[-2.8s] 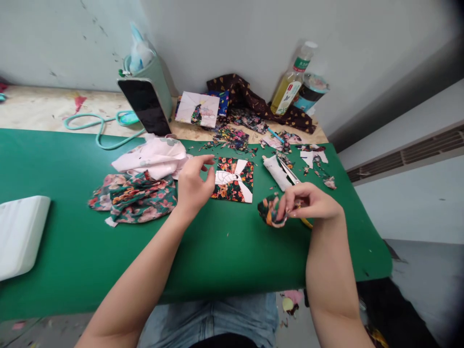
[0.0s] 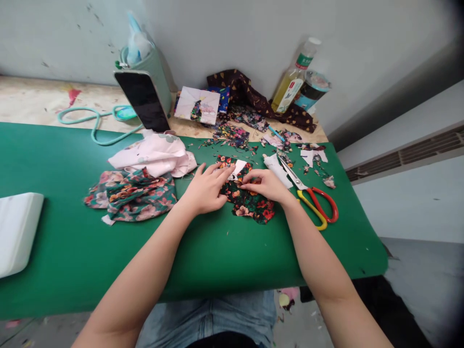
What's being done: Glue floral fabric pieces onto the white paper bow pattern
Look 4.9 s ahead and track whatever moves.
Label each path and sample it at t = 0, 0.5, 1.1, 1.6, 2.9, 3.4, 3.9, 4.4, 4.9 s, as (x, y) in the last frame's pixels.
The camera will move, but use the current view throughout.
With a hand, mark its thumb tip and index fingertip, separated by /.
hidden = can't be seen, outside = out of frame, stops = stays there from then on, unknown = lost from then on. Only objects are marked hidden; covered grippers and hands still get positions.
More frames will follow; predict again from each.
left hand: (222, 194)/(235, 168) (223, 195)/(235, 169) (222, 201)/(238, 185) (222, 201)/(237, 186) (225, 207)/(241, 191) (226, 211)/(243, 192) (226, 211)/(242, 192) (226, 210)/(237, 197) (228, 211)/(241, 193)
right hand: (240, 187)/(241, 186) (240, 186)/(239, 180) (243, 182)/(240, 179) (241, 183)/(234, 183) (247, 189)/(238, 184) (248, 191)/(241, 181) (248, 189)/(247, 187) (244, 193)/(243, 195) (244, 183)/(246, 174)

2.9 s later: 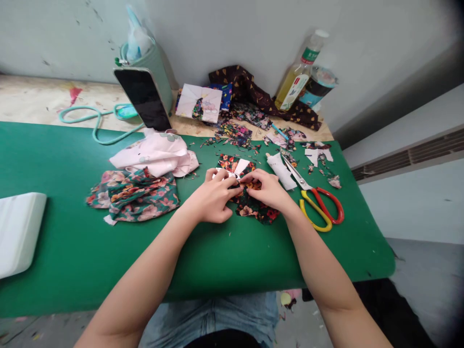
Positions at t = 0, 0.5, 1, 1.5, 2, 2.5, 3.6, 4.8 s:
left hand: (227, 207)/(243, 191) (228, 212)/(245, 192) (228, 212)/(244, 192) (229, 211)/(239, 197) (230, 211)/(243, 193) (229, 210)/(243, 193) (228, 209)/(244, 193) (241, 206)/(243, 191)
right hand: (250, 189)/(240, 183) (250, 191)/(243, 181) (251, 189)/(250, 187) (247, 193)/(246, 195) (247, 183)/(249, 174) (244, 182)/(245, 169) (250, 190)/(246, 174) (251, 194)/(247, 180)

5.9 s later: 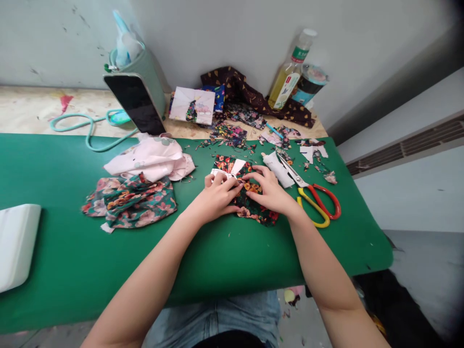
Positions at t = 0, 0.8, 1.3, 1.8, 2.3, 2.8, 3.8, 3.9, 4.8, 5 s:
left hand: (239, 210)/(242, 187) (239, 209)/(239, 196) (239, 210)/(238, 198) (238, 210)/(238, 199) (239, 209)/(238, 200) (240, 209)/(237, 202) (240, 207)/(238, 201) (240, 208)/(239, 200) (239, 208)/(241, 194) (239, 208)/(241, 194)
right hand: (248, 193)/(243, 181) (247, 193)/(242, 179) (247, 192)/(244, 178) (244, 187)/(244, 170) (240, 182)/(242, 167) (240, 183)/(242, 167) (248, 192)/(245, 177) stops

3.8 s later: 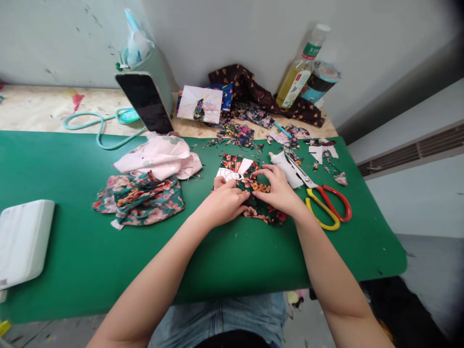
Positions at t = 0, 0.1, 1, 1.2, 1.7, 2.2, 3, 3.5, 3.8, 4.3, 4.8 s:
small dark floral fabric piece: (262, 202) (262, 201) (262, 201) (262, 202) (262, 202) (263, 202) (260, 201) (258, 200) (251, 198) (255, 190) (258, 195)
left hand: (247, 207)/(245, 200) (247, 208)/(246, 200) (246, 208)/(248, 194) (246, 208)/(248, 194) (246, 209)/(248, 194) (246, 208)/(247, 195) (250, 193)/(255, 174) (246, 189)/(250, 177) (243, 186)/(244, 183) (242, 214)/(255, 205) (255, 218)/(261, 209)
right hand: (255, 192)/(252, 176) (255, 192)/(253, 177) (255, 193)/(253, 179) (255, 193)/(253, 179) (255, 193)/(256, 183) (256, 196)/(256, 181) (258, 192)/(259, 192) (257, 193)/(257, 186) (261, 196)/(259, 190) (258, 179)/(258, 176) (252, 175)/(256, 171)

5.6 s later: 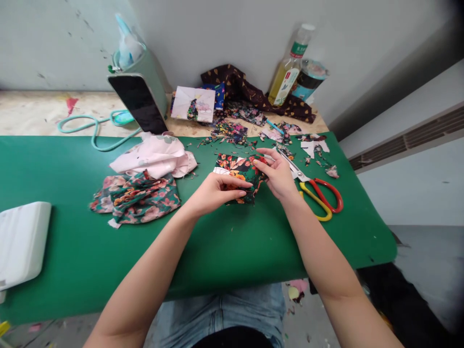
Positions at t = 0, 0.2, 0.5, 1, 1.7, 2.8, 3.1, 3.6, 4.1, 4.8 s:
scissors with red and yellow handles: (310, 184) (310, 184) (310, 184) (310, 184) (311, 182) (328, 202) (325, 210) (313, 207) (308, 207) (309, 207)
left hand: (250, 195)/(253, 186) (250, 198)/(252, 186) (250, 201)/(251, 184) (246, 193)/(247, 176) (245, 190)/(244, 173) (242, 188)/(241, 167) (242, 190)/(243, 168) (245, 195)/(247, 172) stops
right hand: (252, 162)/(256, 151) (249, 163)/(250, 159) (251, 167)/(250, 161) (294, 179)/(295, 171) (309, 195)/(319, 188) (330, 216)/(316, 205) (327, 221)/(314, 209) (315, 220)/(304, 210) stops

